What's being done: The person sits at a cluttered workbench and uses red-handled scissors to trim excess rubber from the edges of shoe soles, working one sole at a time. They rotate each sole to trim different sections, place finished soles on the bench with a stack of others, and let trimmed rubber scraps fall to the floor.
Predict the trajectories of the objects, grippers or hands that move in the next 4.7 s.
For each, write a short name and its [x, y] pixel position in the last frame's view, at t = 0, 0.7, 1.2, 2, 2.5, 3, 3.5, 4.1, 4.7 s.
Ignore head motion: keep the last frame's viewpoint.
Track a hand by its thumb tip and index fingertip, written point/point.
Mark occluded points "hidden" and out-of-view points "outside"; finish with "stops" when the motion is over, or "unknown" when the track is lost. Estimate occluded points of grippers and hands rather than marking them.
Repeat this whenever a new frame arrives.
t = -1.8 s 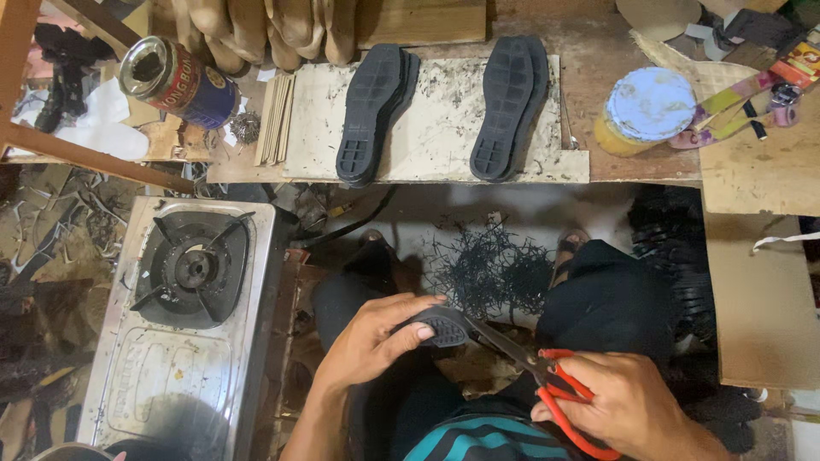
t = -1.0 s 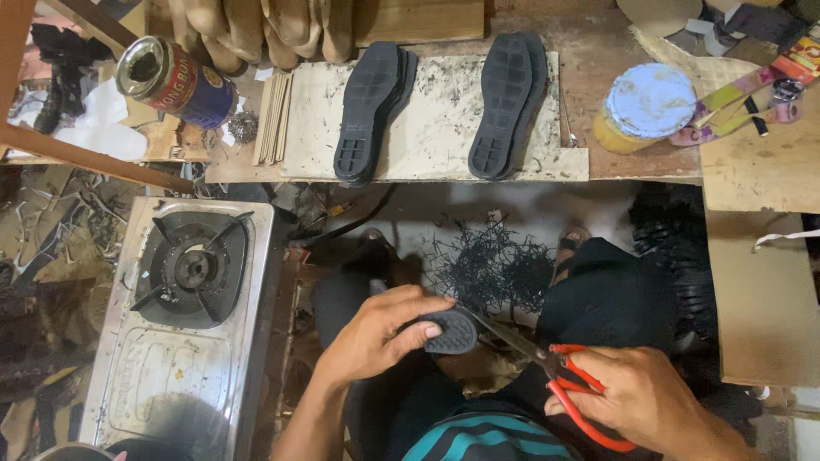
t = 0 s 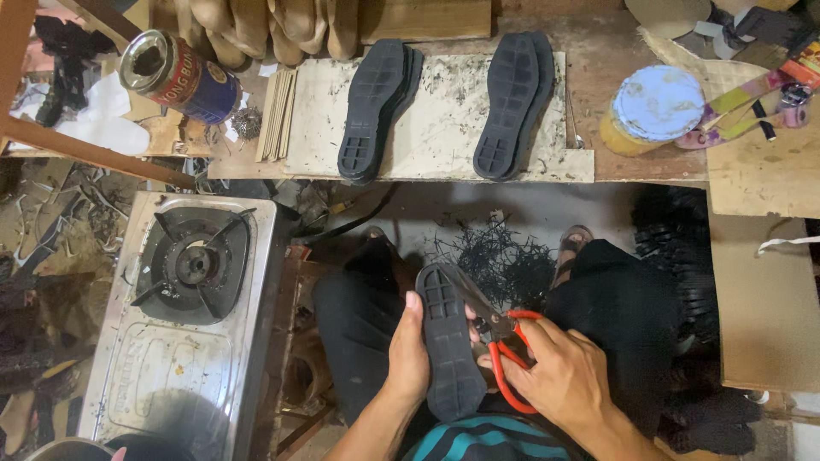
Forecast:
red-handled scissors: [495, 333] [518, 332] [527, 333] [533, 340] [542, 347] [545, 344] [515, 329] [523, 332] [576, 328]
black rubber shoe sole: [448, 343] [431, 352] [429, 357] [422, 370] [416, 386] [414, 390] [456, 344] [455, 353] [491, 214]
left hand: [406, 294]/[464, 311] [408, 294]/[456, 324] [409, 297]/[455, 332] [420, 305]/[458, 344] [429, 320]/[459, 365] [431, 323]/[453, 367] [411, 301]/[450, 279] [418, 308]/[463, 301] [461, 248]/[407, 206]
right hand: [489, 360]/[514, 329] [514, 374]/[533, 335] [528, 380]/[543, 339] [534, 389]/[551, 333] [549, 392]/[560, 335] [557, 387]/[569, 338] [508, 369]/[533, 330] [518, 374]/[541, 337] [564, 353]/[589, 325]

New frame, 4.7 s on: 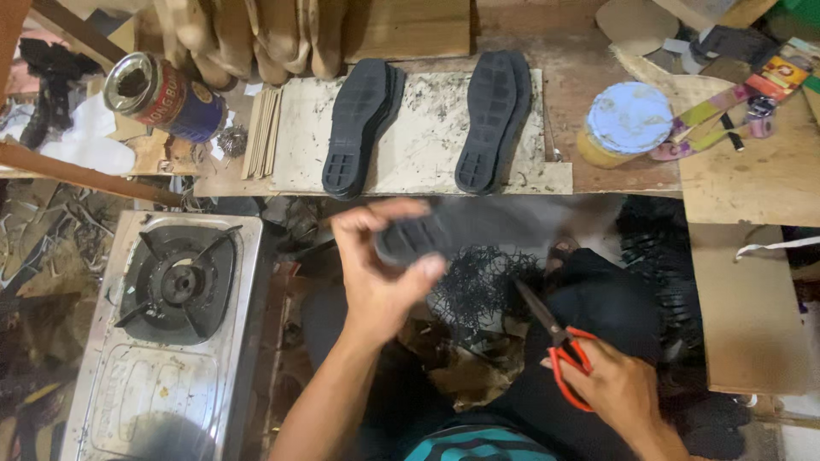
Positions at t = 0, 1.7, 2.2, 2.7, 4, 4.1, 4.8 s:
red-handled scissors: [560, 338] [545, 330] [544, 328] hidden [521, 349] [516, 355] [496, 365]
black rubber shoe sole: [471, 228] [496, 118] stops
black rubber shoe sole: [355, 125] [355, 125] [355, 125] [355, 125] [390, 258] [373, 261] [394, 283]
right hand: [549, 364]/[573, 335] [560, 375]/[536, 349] [552, 374]/[529, 343] [549, 366]/[533, 347] [509, 381]/[521, 357] [508, 392]/[517, 363] [492, 402]/[498, 364]

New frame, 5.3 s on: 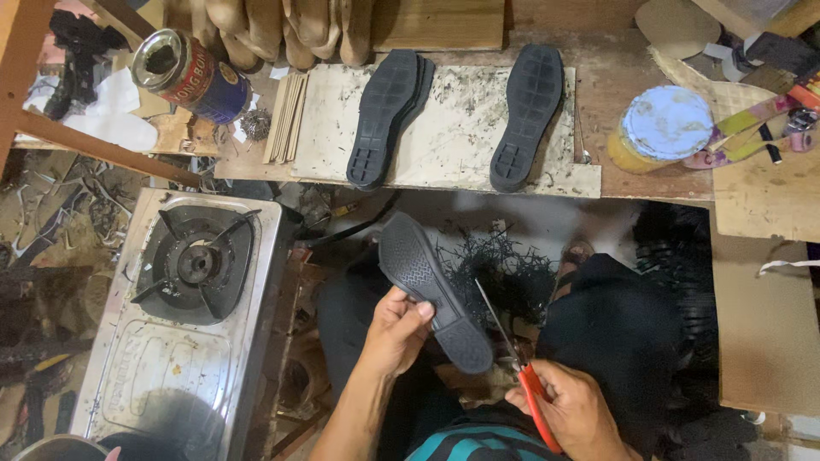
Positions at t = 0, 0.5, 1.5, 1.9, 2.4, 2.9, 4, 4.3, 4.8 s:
red-handled scissors: [521, 364] [504, 363] [515, 359] [510, 356] [512, 368] [514, 366] [525, 377] [524, 376] [532, 380]
black rubber shoe sole: [430, 291] [445, 316] [460, 323] [461, 327] [451, 332] [460, 344] [443, 341] stops
left hand: [430, 307]/[432, 279] [452, 336]/[451, 300] [457, 350]/[468, 325] [443, 315]/[447, 289] [438, 326]/[445, 299] [444, 341]/[454, 316] [432, 335]/[446, 322] [435, 337]/[449, 325] [439, 341]/[454, 331]
right hand: [509, 396]/[517, 379] [504, 386]/[511, 359] [505, 392]/[509, 378] [493, 389]/[511, 357] [501, 400]/[508, 375] [499, 401]/[520, 376] [516, 419]/[522, 371] [517, 421]/[525, 360] [525, 427]/[532, 377]

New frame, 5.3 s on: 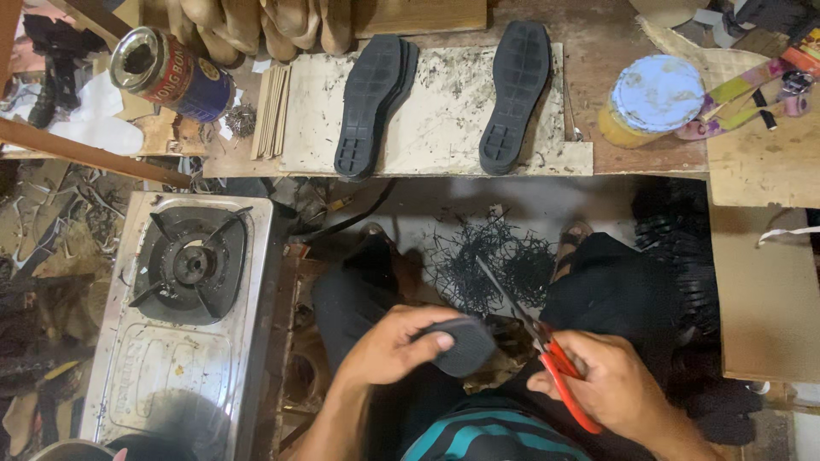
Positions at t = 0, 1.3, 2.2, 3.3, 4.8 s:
red-handled scissors: [539, 338] [518, 349] [515, 358] [513, 363] [509, 369]
black rubber shoe sole: [459, 344] [387, 275] [395, 287] [405, 296] [434, 317]
left hand: [452, 343]/[468, 328] [400, 294]/[393, 264] [410, 311]/[402, 281] [409, 314]/[416, 295] [432, 319]/[432, 287]
right hand: [533, 383]/[535, 354] [506, 390]/[514, 335] [506, 406]/[512, 347] [506, 405]/[516, 364] [504, 405]/[510, 381]

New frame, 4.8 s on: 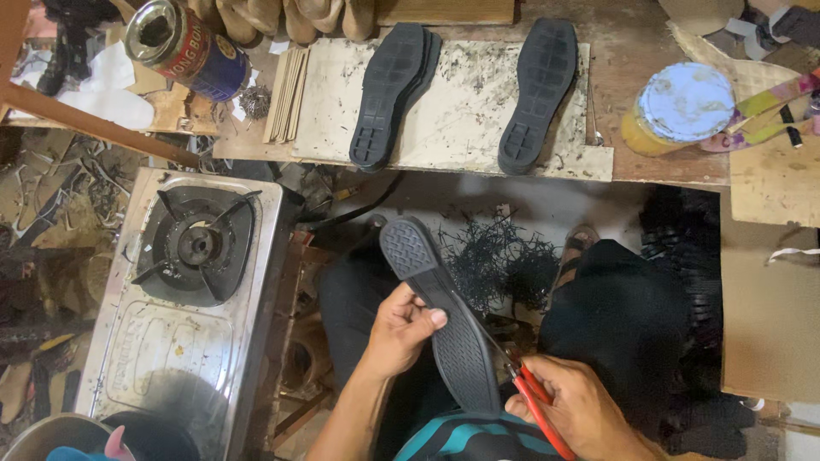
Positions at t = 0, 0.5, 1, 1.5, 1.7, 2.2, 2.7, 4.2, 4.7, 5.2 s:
red-handled scissors: [515, 371] [507, 373] [510, 361] [517, 356] [522, 366] [501, 354] [514, 354] [565, 355] [519, 326] [550, 327]
black rubber shoe sole: [443, 315] [442, 320] [464, 333] [461, 322] [467, 320] [457, 339] [448, 334] [433, 309] [432, 347] [452, 327]
left hand: [442, 317]/[444, 284] [440, 311]/[448, 277] [458, 324]/[470, 299] [455, 315]/[463, 284] [447, 303]/[451, 278] [433, 300]/[435, 279] [440, 323]/[451, 298] [435, 324]/[448, 253] [406, 277]/[461, 283] [435, 295]/[450, 252]
right hand: [508, 407]/[515, 384] [505, 407]/[503, 393] [498, 386]/[501, 370] [518, 385]/[504, 387] [508, 407]/[509, 391] [487, 388]/[504, 363] [502, 390]/[516, 360] [551, 394]/[566, 352] [507, 364]/[539, 329] [542, 358]/[563, 334]

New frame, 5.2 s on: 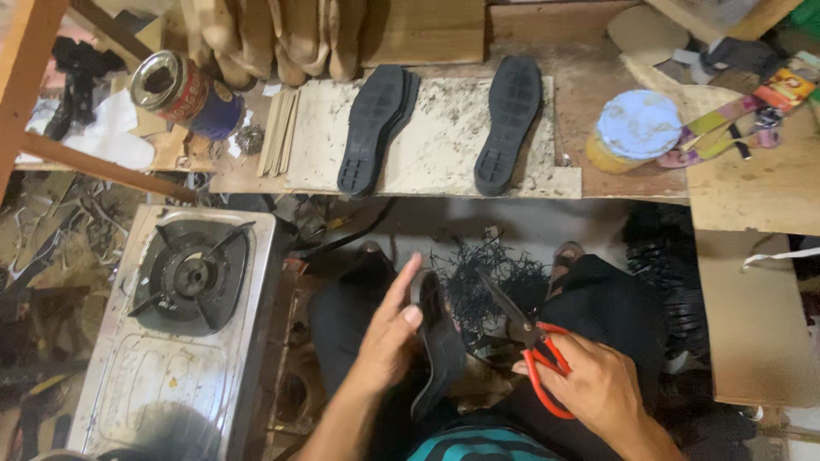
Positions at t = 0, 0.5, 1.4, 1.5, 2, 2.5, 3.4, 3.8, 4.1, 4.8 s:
red-handled scissors: [530, 337] [559, 341] [552, 331] [554, 332] [550, 332] [521, 370] [506, 368] [498, 368] [501, 371] [505, 365]
black rubber shoe sole: [437, 341] [507, 68] [509, 123] stops
black rubber shoe sole: [370, 129] [370, 129] [370, 129] [372, 121] [395, 181] [393, 266] [403, 293] [436, 315] stops
left hand: [415, 308]/[430, 268] [496, 160]/[448, 132] [438, 149]/[418, 126] [397, 148]/[372, 129] [395, 236]/[410, 211] [423, 295]/[415, 262] [428, 311]/[423, 282] [451, 339]/[450, 304] [448, 340]/[446, 300] [426, 321]/[440, 307]
right hand: [524, 368]/[543, 343] [555, 366]/[576, 346] [552, 358]/[571, 332] [552, 358]/[573, 334] [547, 356]/[568, 336] [513, 400]/[523, 381] [498, 404]/[506, 371] [495, 393]/[496, 371] [494, 405]/[500, 381] [497, 397]/[498, 378]

